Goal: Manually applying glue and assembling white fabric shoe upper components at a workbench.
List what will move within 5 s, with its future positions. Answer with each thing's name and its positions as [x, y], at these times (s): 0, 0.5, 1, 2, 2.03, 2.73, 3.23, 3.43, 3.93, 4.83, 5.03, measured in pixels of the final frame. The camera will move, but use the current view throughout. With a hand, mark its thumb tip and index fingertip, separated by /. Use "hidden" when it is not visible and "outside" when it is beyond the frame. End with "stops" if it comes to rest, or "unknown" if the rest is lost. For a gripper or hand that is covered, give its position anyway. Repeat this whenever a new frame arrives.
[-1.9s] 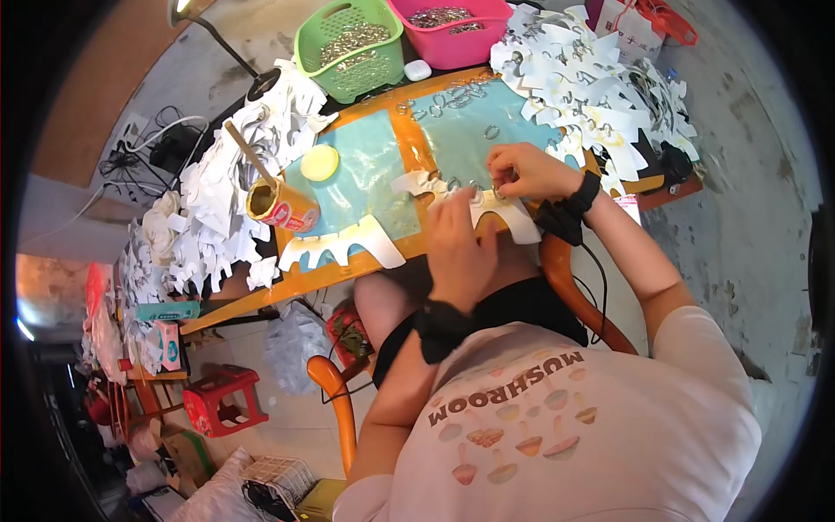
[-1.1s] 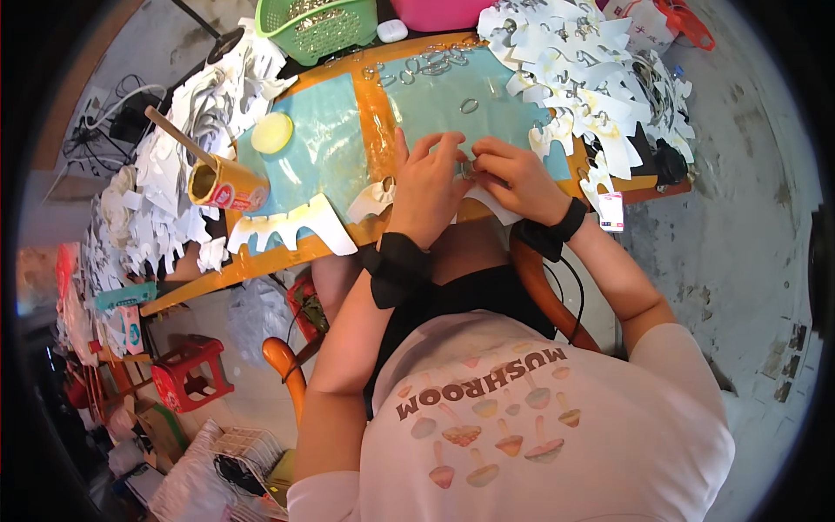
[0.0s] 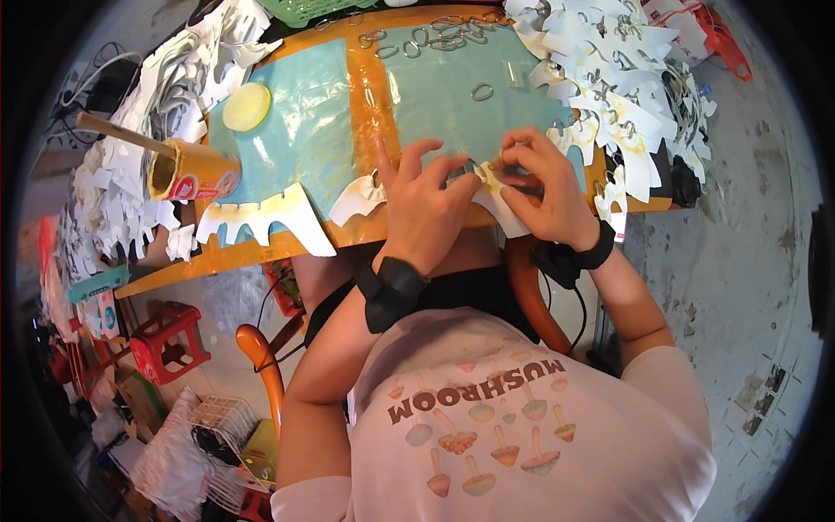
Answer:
left hand: [470, 187]/[471, 186] [467, 187]/[470, 184] [470, 185]/[465, 165] [465, 188]/[473, 182] [465, 188]/[473, 182] [467, 188]/[474, 182] [468, 189]/[477, 184] [469, 187]/[477, 181] [466, 190]/[481, 179] [467, 194]/[478, 183] [463, 189]/[475, 177]
right hand: [501, 184]/[503, 167] [487, 170]/[492, 164] [497, 181]/[507, 171] [490, 173]/[488, 160] [488, 173]/[486, 161] [497, 178]/[500, 165] [492, 172]/[498, 126] [496, 168]/[505, 126] [496, 168]/[490, 125] [514, 182]/[497, 138] [514, 183]/[501, 132]

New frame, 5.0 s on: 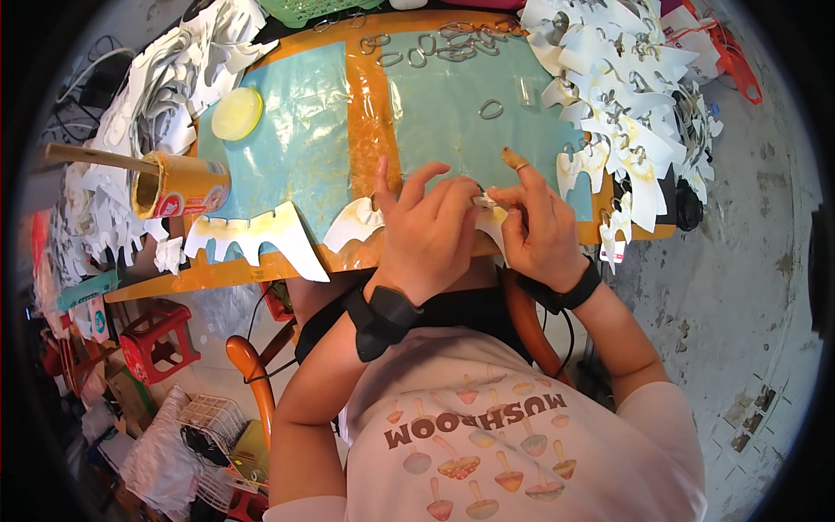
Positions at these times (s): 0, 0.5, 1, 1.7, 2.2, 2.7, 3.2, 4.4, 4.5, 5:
white fabric shoe piece with metal rings: [441, 213] [438, 214] [432, 215] [431, 218] [430, 218] [427, 220] [428, 221] [426, 231] stops
left hand: [464, 213]/[477, 201] [469, 195]/[472, 189] [450, 224]/[467, 202] [469, 222]/[484, 205] [446, 222]/[459, 214] [434, 245]/[456, 211] [451, 217]/[466, 205] [454, 205]/[445, 208] [448, 205]/[441, 204] [438, 250]/[456, 215]
right hand: [518, 208]/[508, 155] [508, 207]/[510, 155] [505, 225]/[489, 211] [512, 215]/[501, 185] [505, 238]/[482, 217] [502, 240]/[480, 225] [505, 230]/[487, 211] [508, 238]/[478, 216] [508, 238]/[479, 217] [510, 239]/[479, 226]

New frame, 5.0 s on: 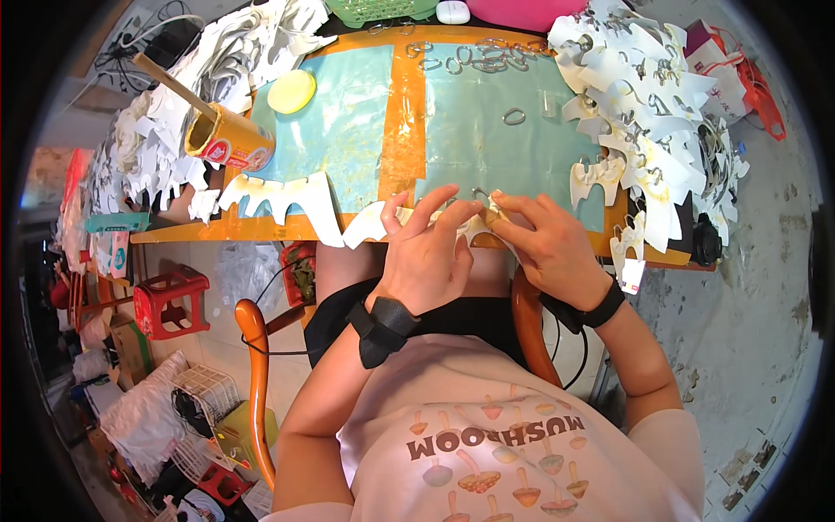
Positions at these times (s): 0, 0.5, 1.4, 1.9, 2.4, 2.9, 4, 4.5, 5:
white fabric shoe piece with metal rings: [446, 221] [449, 221] [445, 222] [445, 222] [451, 209] [484, 190] [430, 279] [424, 299] [411, 280]
left hand: [452, 240]/[472, 206] [474, 224]/[480, 203] [468, 236]/[475, 228] [457, 257]/[480, 226] [456, 244]/[491, 222] [397, 256]/[395, 230] [425, 306]/[435, 308] [432, 318]/[437, 308] [409, 291]/[426, 281]
right hand: [523, 241]/[493, 223] [519, 217]/[508, 191] [513, 237]/[504, 218] [516, 249]/[510, 229] [520, 178]/[513, 151] [508, 204]/[501, 196] [446, 271]/[461, 289] [458, 281]/[439, 293] [436, 306]/[452, 313]

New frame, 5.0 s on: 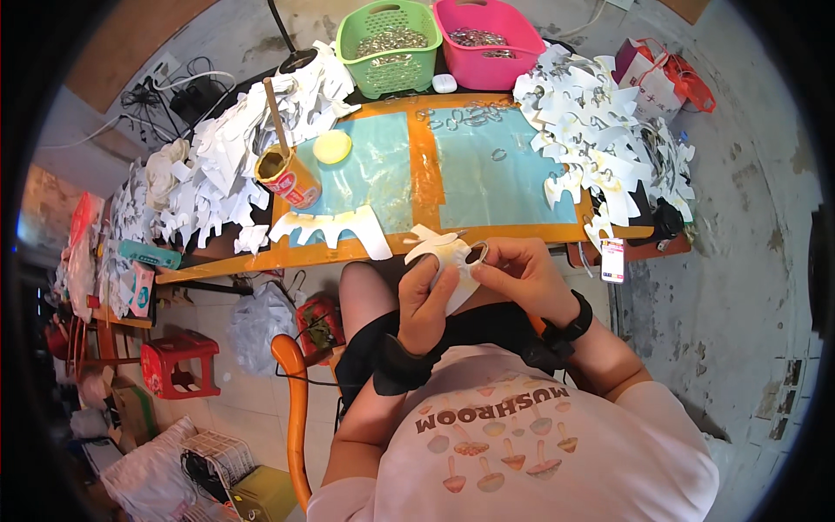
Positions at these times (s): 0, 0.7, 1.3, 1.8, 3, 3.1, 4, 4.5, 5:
white fabric shoe piece with metal rings: [453, 262] [453, 268] [448, 275] [406, 259] [322, 242] [322, 242] [327, 242] [359, 250] [361, 253]
left hand: [452, 270]/[462, 266] [443, 263]/[465, 275] [431, 258]/[449, 253] [389, 254]/[396, 232] [344, 267]/[336, 249] [346, 268]/[338, 250] [349, 250]/[359, 231] [380, 263]/[374, 259] [383, 275]/[371, 258]
right hand: [474, 274]/[485, 281] [486, 274]/[483, 265] [471, 286]/[482, 283] [441, 258]/[457, 229] [373, 263]/[376, 256] [372, 263]/[376, 255] [389, 247]/[390, 240] [422, 266]/[406, 250] [409, 260]/[412, 255]

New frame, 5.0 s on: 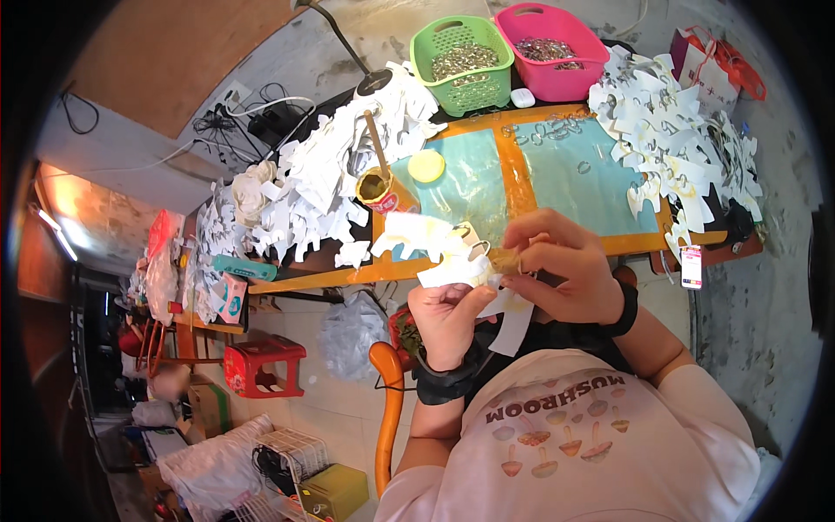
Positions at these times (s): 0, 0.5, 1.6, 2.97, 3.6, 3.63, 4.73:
left hand: [488, 289]/[477, 274] [502, 281]/[482, 278] [484, 275]/[464, 281] [491, 279]/[471, 272] [491, 279]/[473, 274] [491, 278]/[473, 275] [464, 257]/[467, 283]
right hand: [515, 277]/[518, 272] [508, 271]/[510, 261] [500, 277]/[500, 250] [498, 278]/[477, 269] [492, 262]/[484, 188] [493, 264]/[485, 191] [503, 243]/[519, 168]

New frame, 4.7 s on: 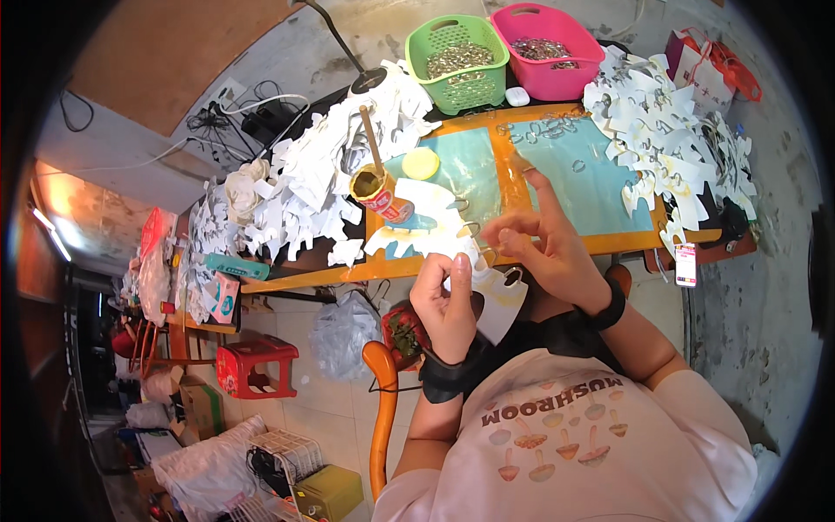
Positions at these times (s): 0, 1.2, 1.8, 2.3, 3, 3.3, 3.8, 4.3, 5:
white fabric shoe piece with metal rings: [466, 254] [479, 248] [472, 258] [484, 280] [476, 267] [470, 261] [465, 275] [482, 240] [480, 250]
left hand: [459, 254]/[462, 279] [487, 275]/[460, 262] [474, 266]/[455, 243] [473, 279]/[469, 244] [465, 267]/[448, 235] [455, 264]/[433, 228] [435, 242]/[472, 225] [453, 247]/[496, 248] [448, 267]/[501, 244]
right hand: [499, 239]/[515, 164] [495, 260]/[486, 198] [507, 239]/[504, 175] [499, 256]/[484, 209] [502, 249]/[506, 158] [518, 237]/[532, 154] [514, 226]/[508, 159] [538, 213]/[520, 152] [540, 242]/[517, 162]

